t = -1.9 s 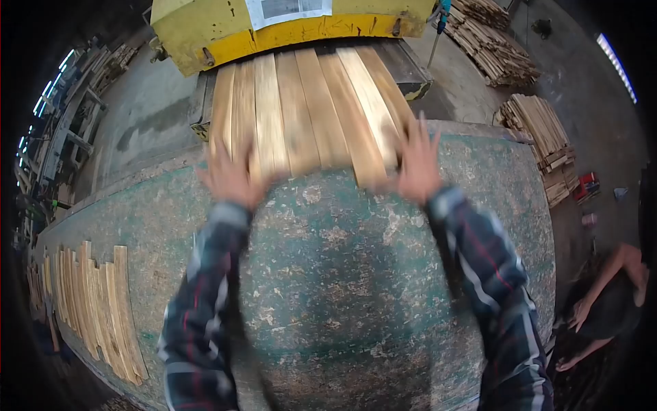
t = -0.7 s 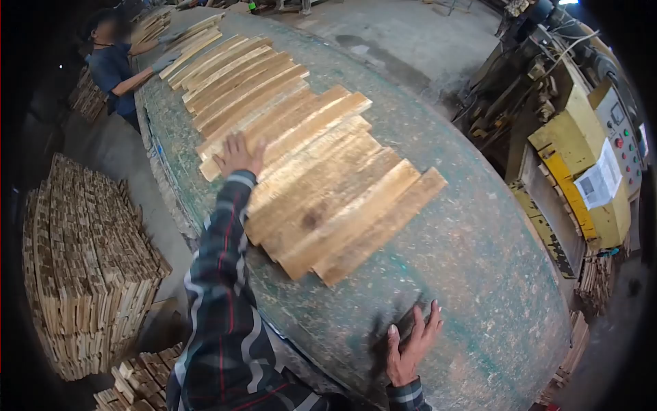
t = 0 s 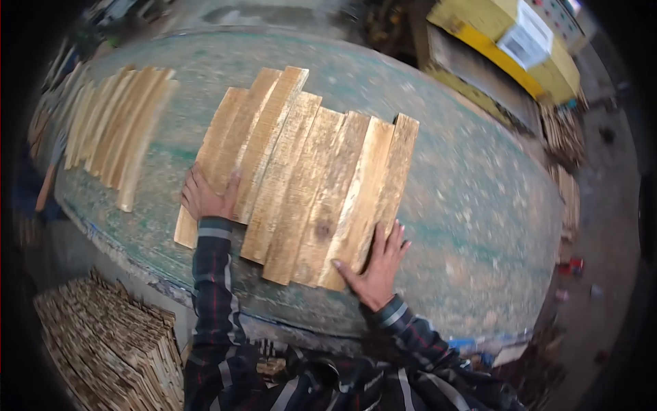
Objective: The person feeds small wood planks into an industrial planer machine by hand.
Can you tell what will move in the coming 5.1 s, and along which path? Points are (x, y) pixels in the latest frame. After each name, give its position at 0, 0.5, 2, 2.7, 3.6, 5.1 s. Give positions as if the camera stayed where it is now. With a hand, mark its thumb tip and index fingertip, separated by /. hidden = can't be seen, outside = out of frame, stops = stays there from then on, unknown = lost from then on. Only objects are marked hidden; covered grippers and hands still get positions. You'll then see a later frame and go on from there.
batch of wood planks: (300, 183) (233, 177) (372, 152) (400, 8) (400, 8) hidden
batch of wood planks: (130, 128) (130, 128) (130, 128) (130, 128) (130, 128) (313, 193)
left hand: (237, 174)/(195, 162) (248, 229)/(221, 181) (320, 255)/(302, 209) (327, 106)/(328, 99) (165, 206)/(148, 189) (265, 183)/(226, 174)
right hand: (337, 262)/(382, 224) (310, 268)/(357, 228) (361, 271)/(403, 230) (415, 99)/(420, 111) (278, 240)/(289, 216) (346, 283)/(372, 254)

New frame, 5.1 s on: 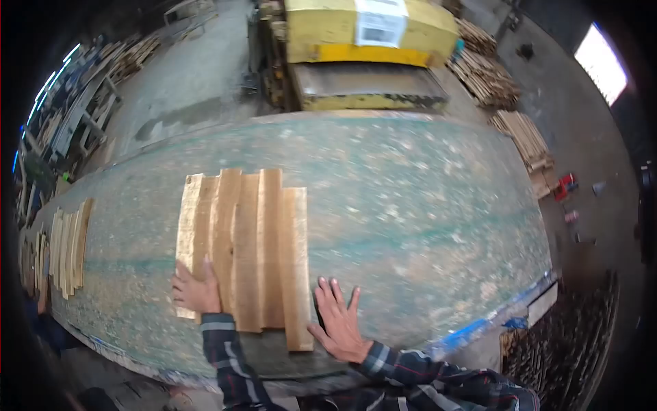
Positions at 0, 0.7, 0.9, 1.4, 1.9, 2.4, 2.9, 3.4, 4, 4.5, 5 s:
batch of wood planks: (245, 252) (478, 230) (472, 228) (468, 224) (463, 227) (462, 220) (411, 86) (403, 76) (403, 76) hidden hidden
single brown wood plank: (82, 242) (82, 242) (82, 242) (295, 228) (389, 214) (424, 211) (400, 79) (419, 77) hidden hidden hidden
batch of wood planks: hidden hidden (273, 244) (273, 244) (273, 244) (273, 244) (273, 244) (275, 243) (262, 251) (301, 242) (457, 230)
left hand: (206, 260)/(174, 263) (473, 295)/(457, 262) (468, 282)/(454, 254) (363, 262)/(338, 248) (442, 257)/(423, 236) (470, 294)/(458, 258) (421, 113)/(405, 98) (330, 317)/(300, 309) (211, 269)/(185, 269) (261, 256)/(217, 269) (464, 260)/(435, 248)
right hand: (308, 323)/(320, 285) (500, 299)/(509, 261) (500, 298)/(508, 260) (496, 292)/(508, 258) (496, 287)/(504, 252) (488, 286)/(490, 258) (461, 115)/(460, 105) (502, 250)/(506, 256) (392, 298)/(394, 260) (392, 295)/(399, 253) (501, 273)/(511, 239)

